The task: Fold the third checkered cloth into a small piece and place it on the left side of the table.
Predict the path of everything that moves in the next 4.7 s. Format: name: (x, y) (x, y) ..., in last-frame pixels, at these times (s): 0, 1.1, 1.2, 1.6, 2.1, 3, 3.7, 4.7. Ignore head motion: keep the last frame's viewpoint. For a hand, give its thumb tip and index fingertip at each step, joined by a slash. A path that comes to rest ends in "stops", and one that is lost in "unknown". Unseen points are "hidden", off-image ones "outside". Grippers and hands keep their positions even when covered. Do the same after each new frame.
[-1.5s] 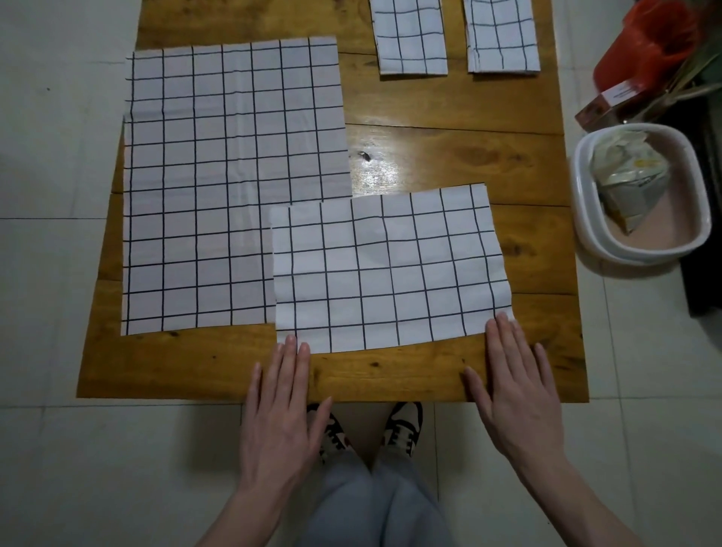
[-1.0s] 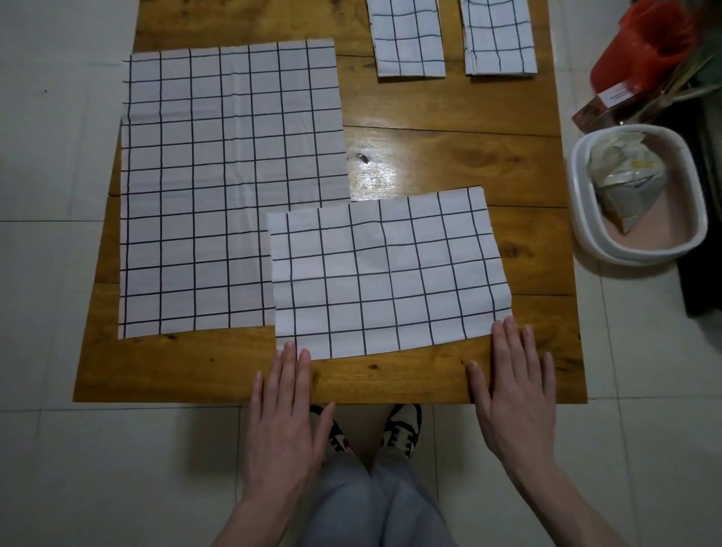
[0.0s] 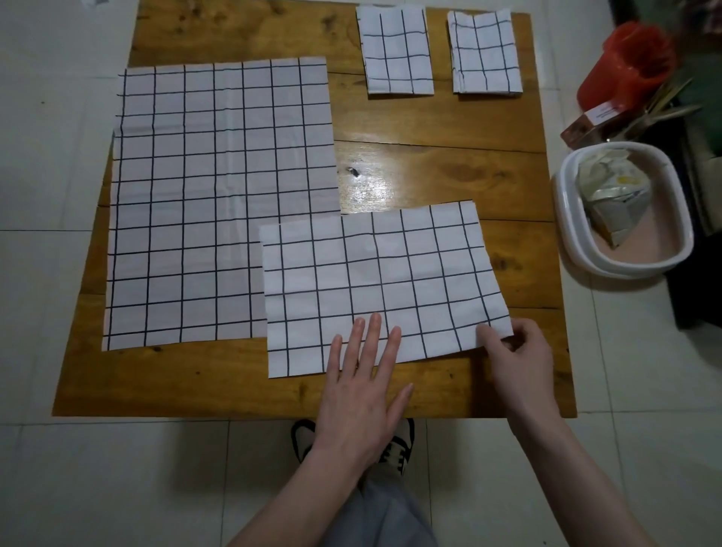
white checkered cloth: (382, 288) (360, 289) (352, 290) (340, 302) (332, 300) (342, 307) (395, 266) (393, 265)
left hand: (408, 380)/(389, 327) (325, 365)/(298, 323) (310, 366)/(287, 324) (292, 373)/(278, 322) (283, 387)/(285, 334) (348, 398)/(335, 352) (366, 382)/(348, 338) (357, 359)/(349, 315)
right hand: (483, 325)/(492, 324) (368, 355)/(372, 310) (341, 357)/(343, 314) (309, 370)/(309, 334) (347, 323)/(348, 283) (390, 282)/(379, 243) (437, 331)/(462, 297) (412, 367)/(426, 316)

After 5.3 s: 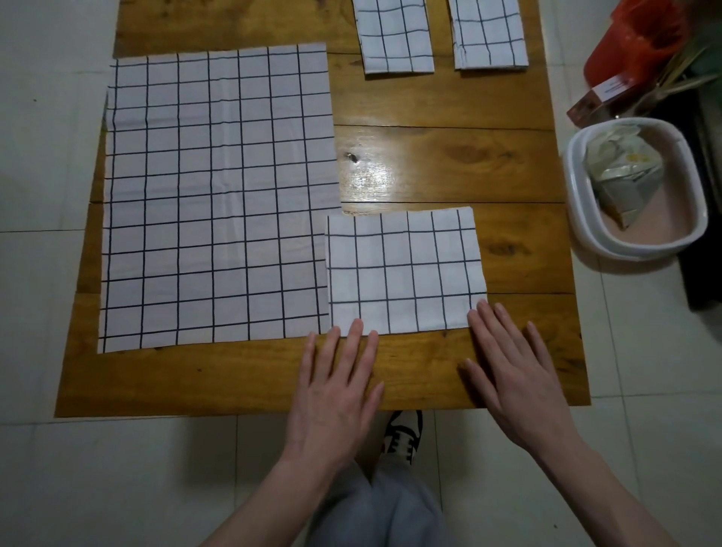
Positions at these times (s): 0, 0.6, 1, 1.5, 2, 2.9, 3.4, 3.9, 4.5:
white checkered cloth: (404, 271) (417, 280) (417, 280) (416, 279) (420, 281) (390, 276) (378, 275) (379, 279) (395, 284)
left hand: (379, 379)/(365, 333) (405, 379)/(394, 327) (408, 382)/(401, 331) (410, 384)/(402, 331) (412, 383)/(402, 332) (389, 369)/(364, 319) (356, 367)/(343, 317) (356, 364)/(341, 318) (377, 367)/(370, 319)
right hand: (468, 360)/(477, 312) (487, 332)/(514, 299) (474, 311)/(510, 302) (469, 307)/(502, 290) (484, 311)/(491, 302) (414, 318)/(416, 280) (360, 342)/(358, 296) (406, 310)/(388, 274) (396, 325)/(404, 294)

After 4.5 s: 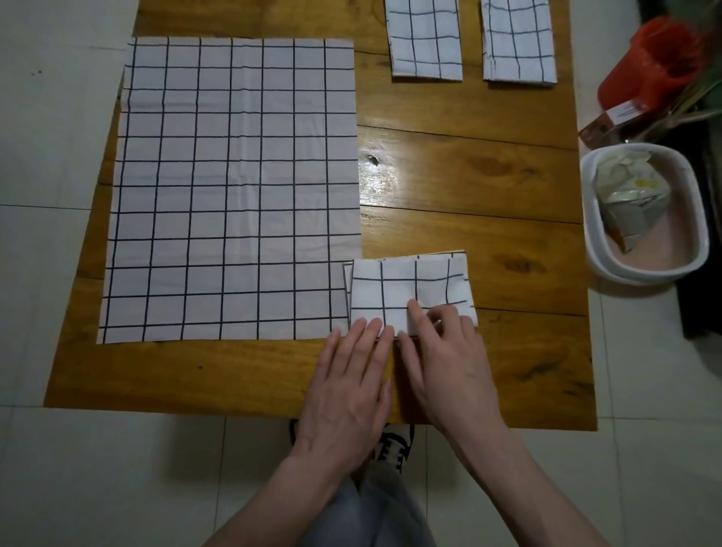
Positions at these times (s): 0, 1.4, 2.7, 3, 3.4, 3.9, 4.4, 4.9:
white checkered cloth: (410, 293) (399, 298) (393, 300) (400, 313) (416, 318) (401, 334) hidden hidden
left hand: (385, 377)/(382, 327) (379, 384)/(352, 335) (366, 339)/(330, 314) (364, 339)/(328, 316) (367, 321)/(356, 311) (321, 342)/(312, 324) unknown
right hand: (408, 336)/(417, 304) (416, 382)/(424, 329) (399, 293)/(402, 257) (414, 306)/(418, 291) (427, 317)/(425, 284) (458, 296)/(439, 299) unknown

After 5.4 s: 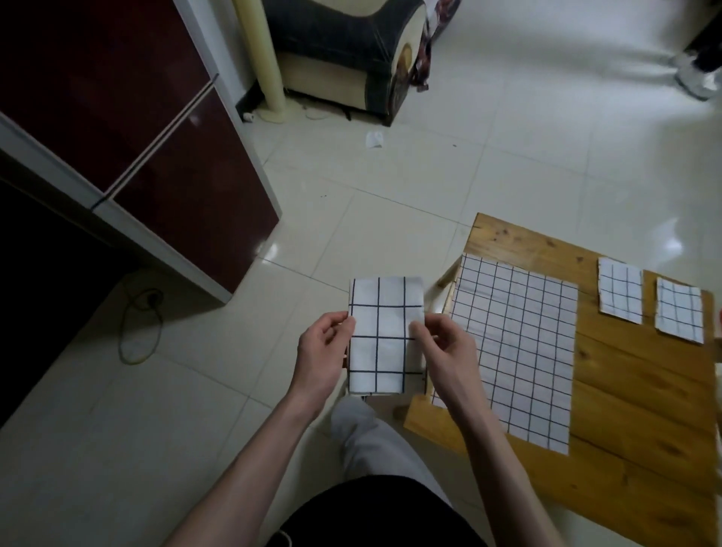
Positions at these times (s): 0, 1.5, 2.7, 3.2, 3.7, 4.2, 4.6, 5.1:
white checkered cloth: (386, 336) (453, 100) (583, 64) (641, 69) (658, 91) (662, 143) (647, 183) (608, 250)
left hand: (349, 318)/(355, 315) (440, 87)/(443, 90) (584, 52)/(582, 55) (652, 58)/(648, 61) (685, 85)/(676, 88) (692, 147)/(692, 150) (679, 190)/(677, 198) (626, 260)/(628, 265)
right hand: (416, 322)/(410, 324) (476, 104)/(475, 107) (599, 74)/(600, 78) (644, 82)/(646, 84) (648, 102)/(649, 103) (640, 149)/(643, 149) (627, 183)/(626, 187) (594, 244)/(590, 250)

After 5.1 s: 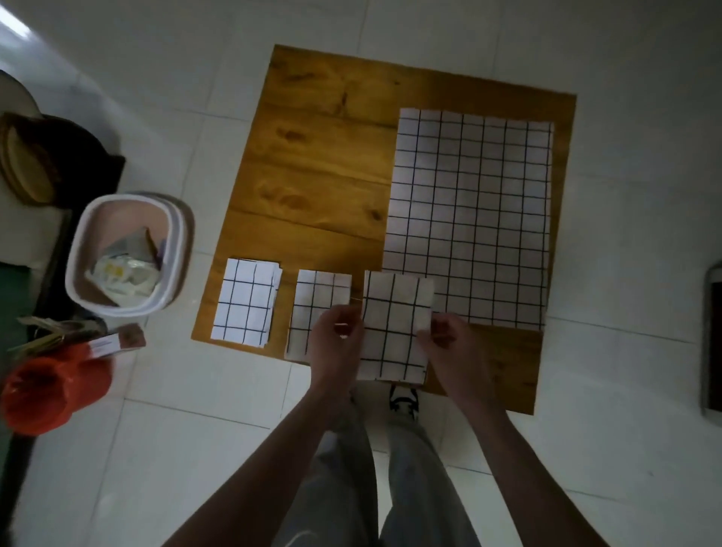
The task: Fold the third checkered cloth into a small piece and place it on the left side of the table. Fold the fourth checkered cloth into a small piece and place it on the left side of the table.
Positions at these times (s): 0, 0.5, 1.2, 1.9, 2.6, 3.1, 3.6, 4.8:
left hand: (361, 320)/(361, 309) (363, 321)/(367, 312) (365, 322)/(363, 314) (366, 293)/(368, 264) outside outside outside outside
right hand: (418, 332)/(424, 320) (406, 334)/(413, 321) (405, 336)/(417, 324) (468, 364)/(491, 312) outside unknown

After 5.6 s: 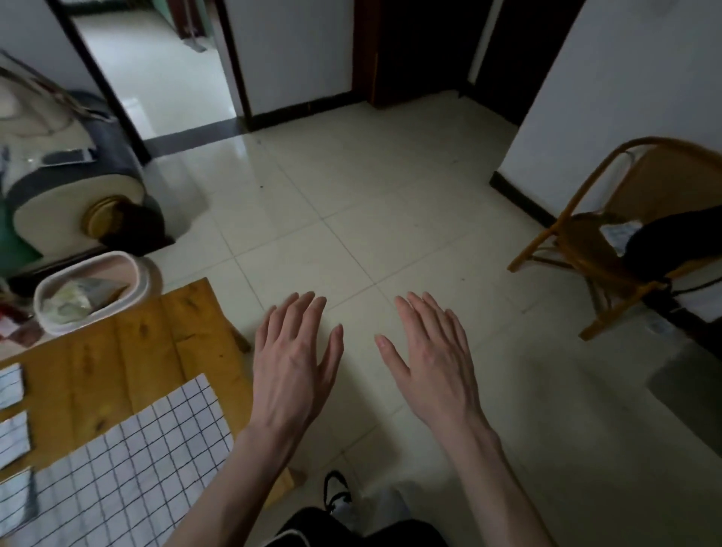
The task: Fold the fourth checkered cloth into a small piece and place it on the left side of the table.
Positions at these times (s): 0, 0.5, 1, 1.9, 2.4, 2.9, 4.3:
pale pinkish checkered cloth: (124, 479) (124, 479) (124, 479) (124, 479) (124, 479) (133, 486) (187, 449)
left hand: (336, 327)/(318, 299) (259, 263)/(233, 249) (196, 252)/(164, 258) (55, 367)/(25, 392) (82, 434)/(63, 464) (158, 462)/(141, 483) (193, 466)/(175, 482)
right hand: (384, 334)/(400, 298) (295, 239)/(300, 218) (221, 209)/(215, 200) (60, 327)/(23, 320) (90, 405)/(52, 411) (151, 448)/(122, 458) (178, 425)/(163, 435)

